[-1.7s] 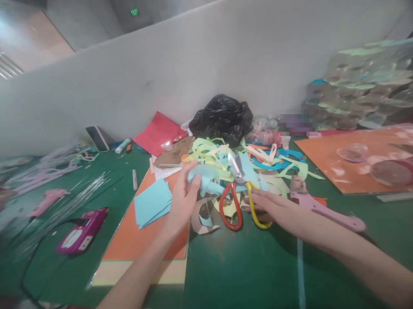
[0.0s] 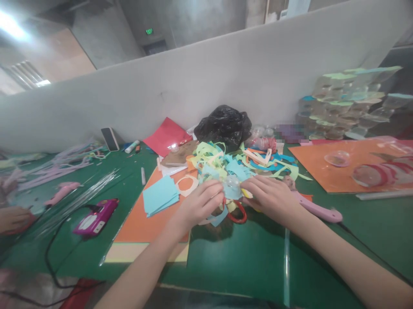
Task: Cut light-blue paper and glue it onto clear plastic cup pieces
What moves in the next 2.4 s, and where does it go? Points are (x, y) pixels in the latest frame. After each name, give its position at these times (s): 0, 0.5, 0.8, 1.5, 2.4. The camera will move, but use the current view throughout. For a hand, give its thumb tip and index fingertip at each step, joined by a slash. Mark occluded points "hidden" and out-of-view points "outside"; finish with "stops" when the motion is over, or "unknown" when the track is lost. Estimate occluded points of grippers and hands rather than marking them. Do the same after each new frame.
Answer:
clear plastic cup piece with light-blue paper: (228, 189) (225, 207) (217, 222) (220, 223) (220, 232)
left hand: (218, 199)/(227, 201) (215, 222)/(223, 226) (209, 225)/(210, 205) (214, 214)/(218, 205) (204, 221)/(210, 209)
right hand: (241, 195)/(244, 192) (232, 219)/(227, 198) (232, 221)/(220, 217) (231, 221)/(219, 218) (226, 246)/(216, 225)

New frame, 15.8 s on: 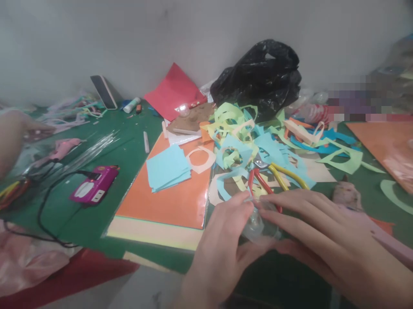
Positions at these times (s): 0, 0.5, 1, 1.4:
left hand: (268, 244)/(258, 207) (262, 239)/(255, 205) (260, 236)/(254, 205) (259, 241)/(249, 198)
right hand: (278, 238)/(260, 218) (276, 231)/(262, 224) (274, 229)/(261, 226) (274, 234)/(263, 230)

